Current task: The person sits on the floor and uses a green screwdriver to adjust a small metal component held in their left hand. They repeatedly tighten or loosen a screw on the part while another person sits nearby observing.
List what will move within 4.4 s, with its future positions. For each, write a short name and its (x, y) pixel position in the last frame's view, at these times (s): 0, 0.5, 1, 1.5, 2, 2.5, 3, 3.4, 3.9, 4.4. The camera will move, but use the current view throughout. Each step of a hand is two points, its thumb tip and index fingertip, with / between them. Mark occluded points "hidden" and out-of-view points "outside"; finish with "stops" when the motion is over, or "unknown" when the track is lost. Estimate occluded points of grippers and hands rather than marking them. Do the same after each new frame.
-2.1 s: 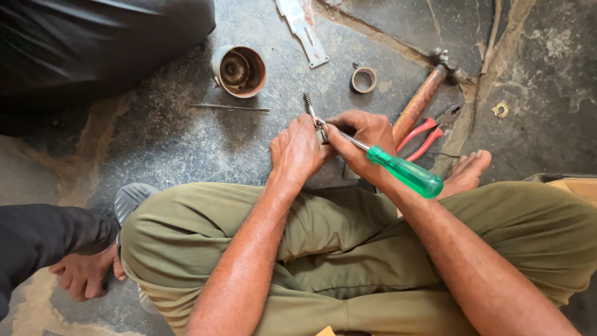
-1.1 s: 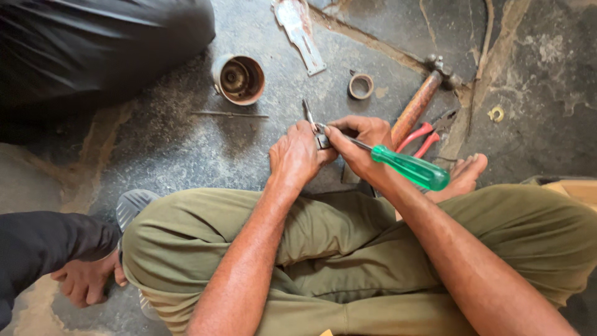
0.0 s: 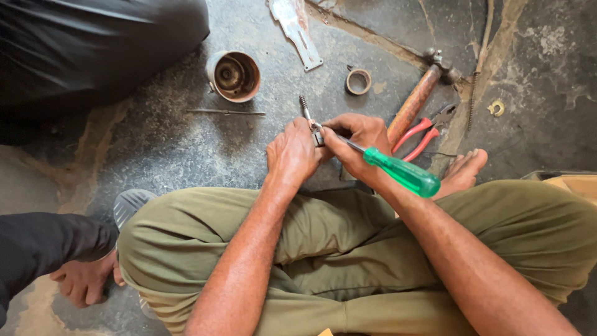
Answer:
green-handled screwdriver: (384, 162) (385, 164) (385, 165) (384, 166) (386, 167) (383, 169) (383, 169) (382, 167) (380, 169) (380, 175)

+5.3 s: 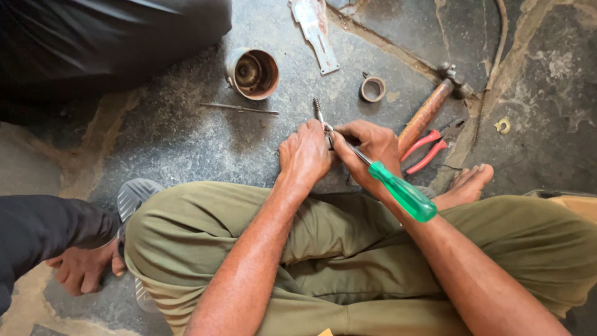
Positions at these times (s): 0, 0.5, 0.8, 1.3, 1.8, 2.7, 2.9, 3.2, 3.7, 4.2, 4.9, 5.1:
green-handled screwdriver: (387, 177) (390, 178) (390, 177) (390, 177) (387, 176) (397, 165) (401, 164) (393, 163) (391, 178) stops
right hand: (335, 138)/(338, 133) (337, 137)/(339, 133) (336, 137)/(338, 132) (336, 138)/(338, 134) (336, 136)/(337, 132) (340, 127)/(340, 127) (339, 125)/(340, 124) (337, 130)/(337, 128) (335, 138)/(335, 131) stops

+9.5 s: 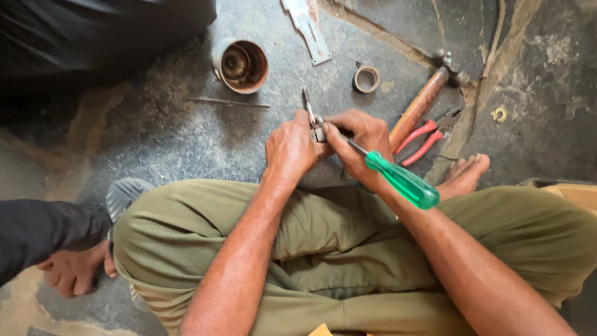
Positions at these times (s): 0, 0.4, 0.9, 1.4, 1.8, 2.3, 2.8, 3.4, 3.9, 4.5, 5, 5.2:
left hand: (332, 136)/(305, 124) (334, 138)/(307, 125) (332, 137)/(305, 125) (330, 135)/(304, 125) (328, 137)/(304, 126) (333, 137)/(308, 125) (332, 138)/(306, 125) (326, 129)/(305, 123) stops

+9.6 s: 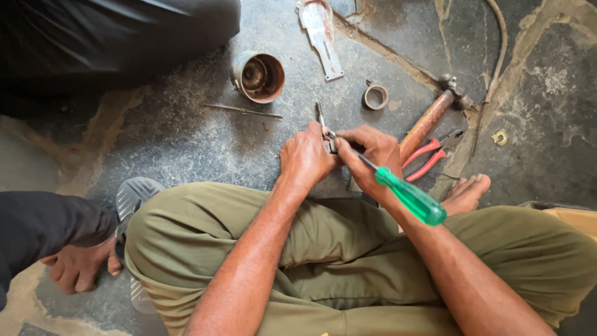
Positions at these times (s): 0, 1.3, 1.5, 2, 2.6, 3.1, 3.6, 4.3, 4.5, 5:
green-handled screwdriver: (393, 183) (377, 182) (374, 179) (373, 173) (370, 174) (387, 176) (388, 180) (383, 179) stops
left hand: (339, 148)/(315, 136) (324, 139)/(316, 130) (325, 138)/(313, 132) (325, 136)/(311, 132) (325, 136)/(310, 131) (337, 143)/(317, 132) (335, 142)/(315, 136) (334, 145)/(312, 135) (337, 148)/(312, 136) (334, 150)/(311, 136)

